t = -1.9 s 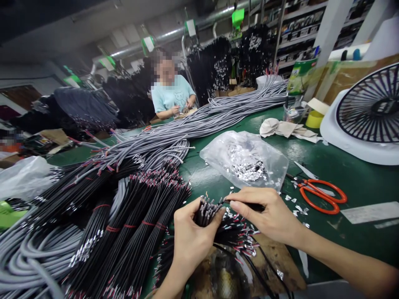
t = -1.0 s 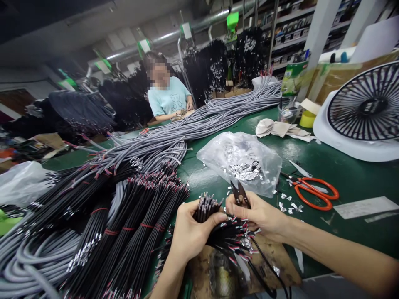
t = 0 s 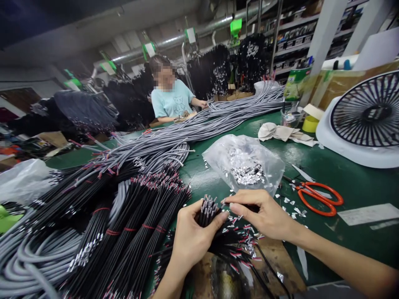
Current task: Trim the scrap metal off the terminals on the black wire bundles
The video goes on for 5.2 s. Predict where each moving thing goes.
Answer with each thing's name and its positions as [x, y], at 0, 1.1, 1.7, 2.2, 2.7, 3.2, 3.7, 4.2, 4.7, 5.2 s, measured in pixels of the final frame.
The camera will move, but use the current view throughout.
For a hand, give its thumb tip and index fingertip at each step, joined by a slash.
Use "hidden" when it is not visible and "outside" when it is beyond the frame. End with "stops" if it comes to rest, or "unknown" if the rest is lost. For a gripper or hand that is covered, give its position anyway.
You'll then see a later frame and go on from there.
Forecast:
bundle of black wires with metal terminals: [208, 215] [212, 214] [208, 211] [209, 213] [211, 217] [213, 216] [212, 213] [209, 213] [219, 216] [206, 214]
small dark thread snips: [247, 207] [245, 196] [243, 200] [246, 208] [250, 202] [245, 202] [249, 201] [246, 200] [245, 208] [244, 202]
left hand: [228, 212]/[220, 218] [232, 216]/[224, 220] [225, 208]/[221, 207] [225, 209]/[220, 207] [233, 219]/[222, 228] [232, 213]/[221, 218] [232, 213]/[221, 221] [230, 213]/[223, 215] [234, 221]/[233, 218] [223, 210]/[218, 213]
right hand: [231, 206]/[220, 203] [229, 205]/[237, 214] [227, 206]/[221, 195] [230, 207]/[220, 203] [230, 207]/[229, 208] [230, 205]/[237, 213] [230, 204]/[227, 209] [236, 207]/[234, 213] [225, 214]/[229, 218] [229, 205]/[221, 193]

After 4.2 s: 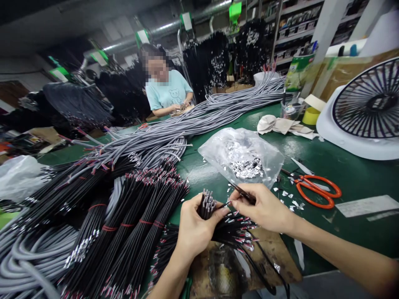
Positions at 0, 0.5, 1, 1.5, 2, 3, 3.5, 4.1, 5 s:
bundle of black wires with metal terminals: [206, 208] [217, 211] [203, 210] [203, 213] [202, 214] [210, 213] [205, 209] [205, 208] [216, 210]
small dark thread snips: [244, 194] [243, 202] [242, 197] [242, 207] [242, 208] [240, 199] [250, 189] [258, 185] [243, 199]
left hand: [227, 207]/[221, 210] [232, 215]/[230, 213] [220, 205]/[216, 208] [219, 208]/[217, 207] [220, 206]/[206, 219] [230, 212]/[223, 224] [227, 212]/[221, 215] [229, 209]/[220, 214] [232, 213]/[229, 212]
right hand: [233, 201]/[232, 207] [223, 209]/[226, 213] [227, 200]/[218, 188] [227, 207]/[215, 203] [226, 206]/[215, 203] [235, 200]/[234, 205] [227, 202]/[235, 206] [242, 180]/[242, 184] [226, 206]/[225, 207]

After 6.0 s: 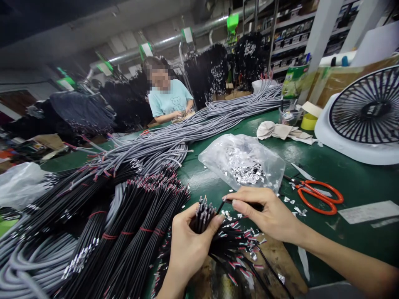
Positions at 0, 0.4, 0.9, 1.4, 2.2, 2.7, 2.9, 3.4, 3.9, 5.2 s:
bundle of black wires with metal terminals: [203, 218] [203, 217] [209, 223] [211, 217] [211, 213] [216, 214] [218, 215] [208, 213] [199, 215] [209, 222]
small dark thread snips: [249, 205] [250, 205] [253, 201] [243, 202] [250, 198] [257, 181] [246, 201] [245, 198] [243, 198] [247, 202]
left hand: [221, 213]/[214, 220] [223, 214]/[217, 216] [229, 220]/[225, 230] [232, 218]/[221, 231] [227, 211]/[222, 222] [230, 215]/[228, 225] [234, 220]/[231, 215] [224, 211]/[222, 214] [218, 209]/[215, 210] [231, 220]/[221, 232]
right hand: [233, 204]/[222, 201] [234, 204]/[223, 201] [229, 209]/[234, 210] [244, 196]/[240, 197] [231, 200]/[238, 205] [242, 181]/[253, 190] [230, 211]/[230, 212] [226, 204]/[230, 211] [231, 196]/[220, 193] [229, 206]/[235, 214]

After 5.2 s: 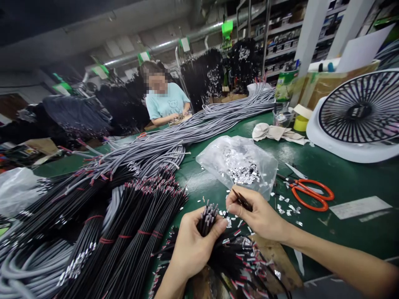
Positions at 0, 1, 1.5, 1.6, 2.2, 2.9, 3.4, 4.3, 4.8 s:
bundle of black wires with metal terminals: [207, 222] [209, 220] [206, 215] [207, 215] [213, 215] [209, 215] [203, 224] [203, 227] [213, 225]
small dark thread snips: [243, 201] [257, 183] [247, 204] [247, 204] [259, 173] [244, 200] [241, 208] [247, 206] [242, 200]
left hand: [228, 219]/[219, 231] [227, 214]/[218, 230] [224, 211]/[216, 226] [225, 213]/[220, 224] [231, 216]/[224, 226] [224, 214]/[223, 219] [219, 215]/[212, 229] [222, 223]/[220, 239] [230, 221]/[226, 234]
right hand: [226, 206]/[231, 213] [244, 187]/[241, 192] [230, 205]/[229, 207] [229, 208]/[230, 212] [243, 173]/[246, 178] [226, 207]/[229, 211] [227, 209]/[216, 202] [228, 213]/[223, 206] [225, 204]/[233, 211]

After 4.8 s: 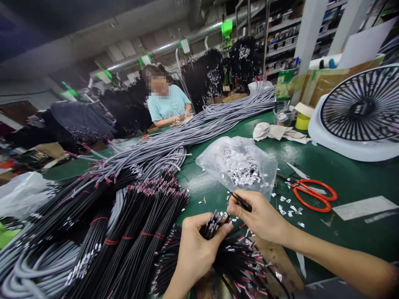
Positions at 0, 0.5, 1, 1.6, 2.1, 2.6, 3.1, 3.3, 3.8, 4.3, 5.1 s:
bundle of black wires with metal terminals: [213, 227] [207, 216] [208, 218] [203, 220] [205, 224] [204, 219] [216, 219] [210, 217] [201, 219] [202, 219] [206, 218]
small dark thread snips: [242, 202] [254, 186] [243, 201] [242, 212] [246, 204] [237, 205] [244, 202] [245, 197] [241, 210] [242, 211] [246, 205]
left hand: [230, 223]/[226, 235] [225, 213]/[218, 227] [224, 217]/[219, 223] [221, 217]/[213, 222] [223, 220]/[220, 234] [223, 215]/[214, 222] [232, 219]/[227, 225] [225, 215]/[221, 222] [220, 216]/[211, 224] [221, 216]/[218, 224] [227, 218]/[216, 227]
right hand: [224, 206]/[233, 212] [236, 188]/[235, 189] [226, 202]/[227, 210] [226, 211]/[216, 210] [225, 213]/[227, 214] [221, 211]/[232, 221] [225, 210]/[226, 213] [227, 201]/[229, 207] [225, 212]/[217, 207] [226, 213]/[218, 211] [226, 208]/[227, 215]

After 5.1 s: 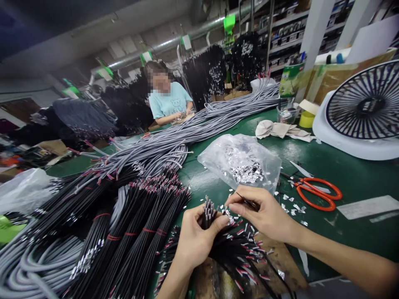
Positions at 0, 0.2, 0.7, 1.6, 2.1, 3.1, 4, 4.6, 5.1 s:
small dark thread snips: [249, 203] [250, 205] [242, 203] [245, 197] [246, 207] [250, 200] [246, 195] [243, 198] [245, 205]
left hand: [229, 216]/[218, 225] [229, 214]/[221, 229] [233, 216]/[229, 225] [219, 207]/[218, 216] [221, 209]/[219, 216] [230, 216]/[220, 228] [230, 215]/[226, 216] [221, 210]/[219, 215] [223, 212]/[220, 215]
right hand: [229, 206]/[230, 213] [229, 211]/[225, 211] [228, 208]/[232, 215] [230, 197]/[221, 189] [229, 207]/[219, 203] [229, 209]/[229, 208] [232, 193]/[228, 193] [228, 198]/[221, 192] [229, 204]/[220, 203]

